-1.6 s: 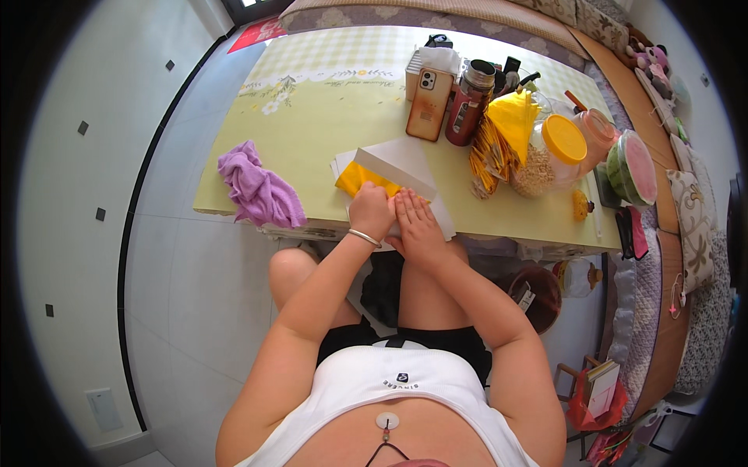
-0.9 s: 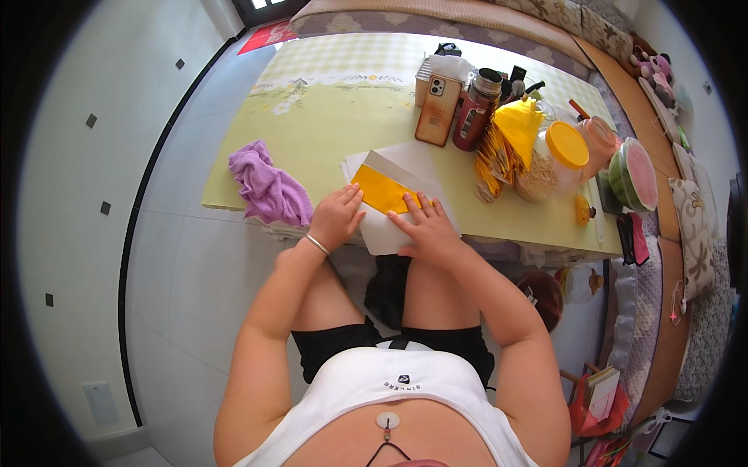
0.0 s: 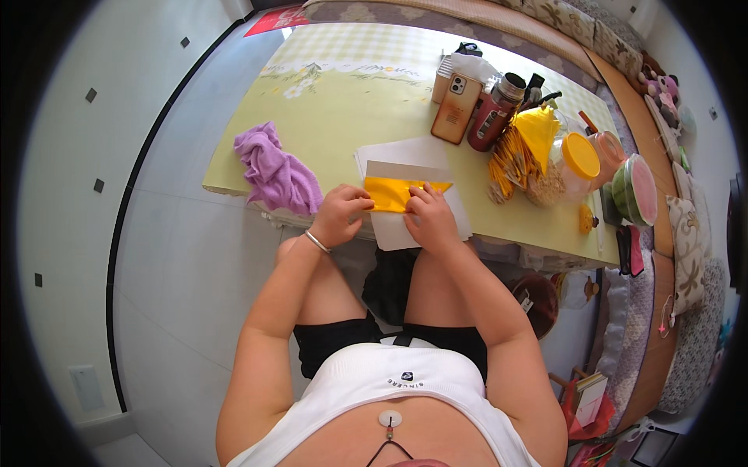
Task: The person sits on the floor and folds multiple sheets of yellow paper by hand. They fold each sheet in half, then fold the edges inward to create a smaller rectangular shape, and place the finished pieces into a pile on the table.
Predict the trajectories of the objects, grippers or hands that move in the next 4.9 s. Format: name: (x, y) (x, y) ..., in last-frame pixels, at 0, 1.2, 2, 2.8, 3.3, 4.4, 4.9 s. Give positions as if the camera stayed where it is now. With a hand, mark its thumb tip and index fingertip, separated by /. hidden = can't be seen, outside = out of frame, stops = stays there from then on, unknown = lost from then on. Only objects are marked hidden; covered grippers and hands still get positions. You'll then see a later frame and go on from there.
gold foil paper sheet: (400, 194) (401, 205) (404, 200) (403, 199) (400, 202) (398, 179) (389, 175)
left hand: (363, 213)/(371, 202) (372, 219)/(390, 204) (377, 202)/(369, 200) (379, 216)/(375, 204) (380, 202)/(368, 182) (364, 185)/(363, 183) (348, 182)/(351, 178)
right hand: (406, 217)/(411, 208) (397, 227)/(401, 211) (398, 213)/(396, 191) (395, 213)/(393, 194) (420, 189)/(406, 156) (437, 189)/(436, 179) (430, 185)/(427, 184)

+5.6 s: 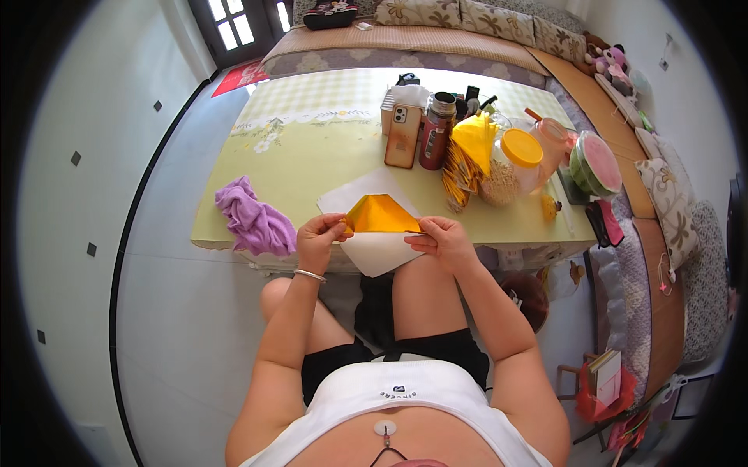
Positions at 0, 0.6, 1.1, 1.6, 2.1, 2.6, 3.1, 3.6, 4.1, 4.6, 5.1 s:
gold foil paper sheet: (381, 216) (420, 229) (479, 155) (447, 188) (376, 205) (383, 207) (421, 150) (471, 139) (475, 140) (484, 140) (484, 140)
left hand: (342, 223)/(342, 214) (377, 230)/(375, 231) (435, 171)/(432, 176) (398, 209)/(396, 214) (340, 232)/(340, 238) (348, 232)/(349, 236) (382, 186)/(384, 189) (459, 157)/(452, 168) (456, 139)/(456, 146) (399, 222)/(382, 188) (347, 256)/(365, 228)
right hand: (424, 217)/(413, 221) (448, 232)/(443, 231) (504, 225)/(494, 221) (531, 207)/(530, 198) (483, 120)/(483, 107) (492, 144)/(486, 139) (469, 176)/(469, 168) (490, 185)/(492, 165) (510, 165)/(537, 151) (476, 221)/(468, 211) (433, 245)/(418, 230)

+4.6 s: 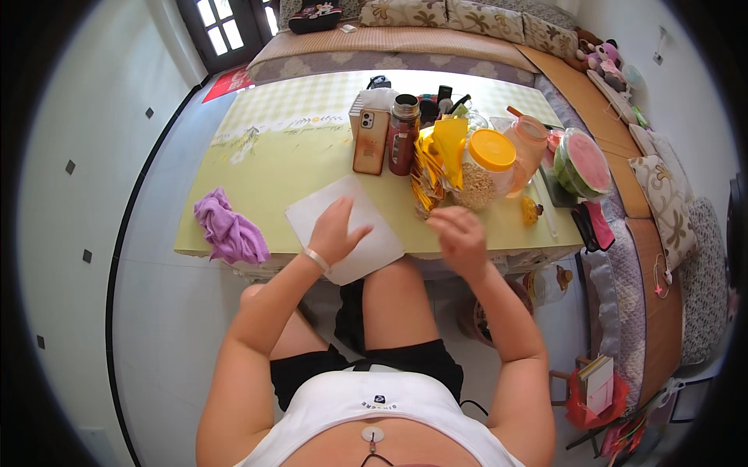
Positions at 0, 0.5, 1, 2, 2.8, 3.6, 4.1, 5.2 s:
gold foil paper sheet: (347, 229) (347, 229) (347, 229) (347, 229) (347, 229) (349, 248) (345, 220) (342, 218)
pile of folded gold papers: (432, 169) (432, 169) (442, 168) (447, 179) (448, 179) (434, 174) stops
left hand: (367, 231)/(351, 196) (320, 264)/(336, 237) (326, 273)/(336, 236) (330, 274)/(336, 237) (327, 272)/(333, 237) (322, 283)/(323, 237) (316, 238)/(314, 238) (315, 231)/(308, 240)
right hand: (444, 230)/(434, 219) (405, 252)/(389, 238) (419, 165)/(447, 137) (416, 182)/(444, 150) (428, 143)/(436, 140) (389, 249)/(383, 238) (380, 213)/(380, 212) (371, 198)/(384, 207)

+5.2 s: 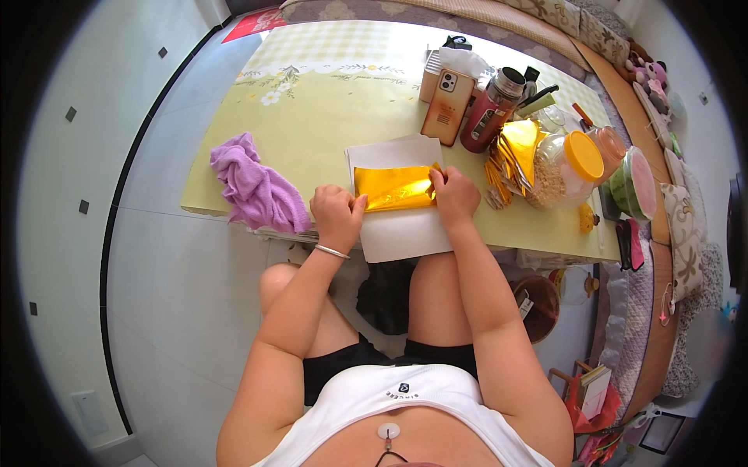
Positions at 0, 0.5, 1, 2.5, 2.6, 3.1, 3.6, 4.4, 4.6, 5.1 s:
gold foil paper sheet: (395, 188) (398, 189) (391, 184) (393, 191) (396, 194) (405, 210) (405, 214) (407, 213) (410, 212) (414, 206)
left hand: (363, 199)/(353, 209) (372, 201)/(377, 185) (409, 247)/(407, 202) (360, 187)/(357, 187) (359, 188)/(358, 190) (366, 210)/(356, 212) (365, 216)/(358, 215) (349, 234)/(366, 211) (395, 230)/(393, 217) (409, 208)/(403, 212)
right hand: (431, 170)/(442, 181) (430, 172)/(442, 182) (417, 182)/(435, 156) (440, 176)/(437, 178) (442, 177)/(440, 182) (442, 204)/(447, 210) (446, 210)/(453, 212) (458, 227)/(451, 205) (454, 222)/(449, 212) (451, 221)/(450, 216)

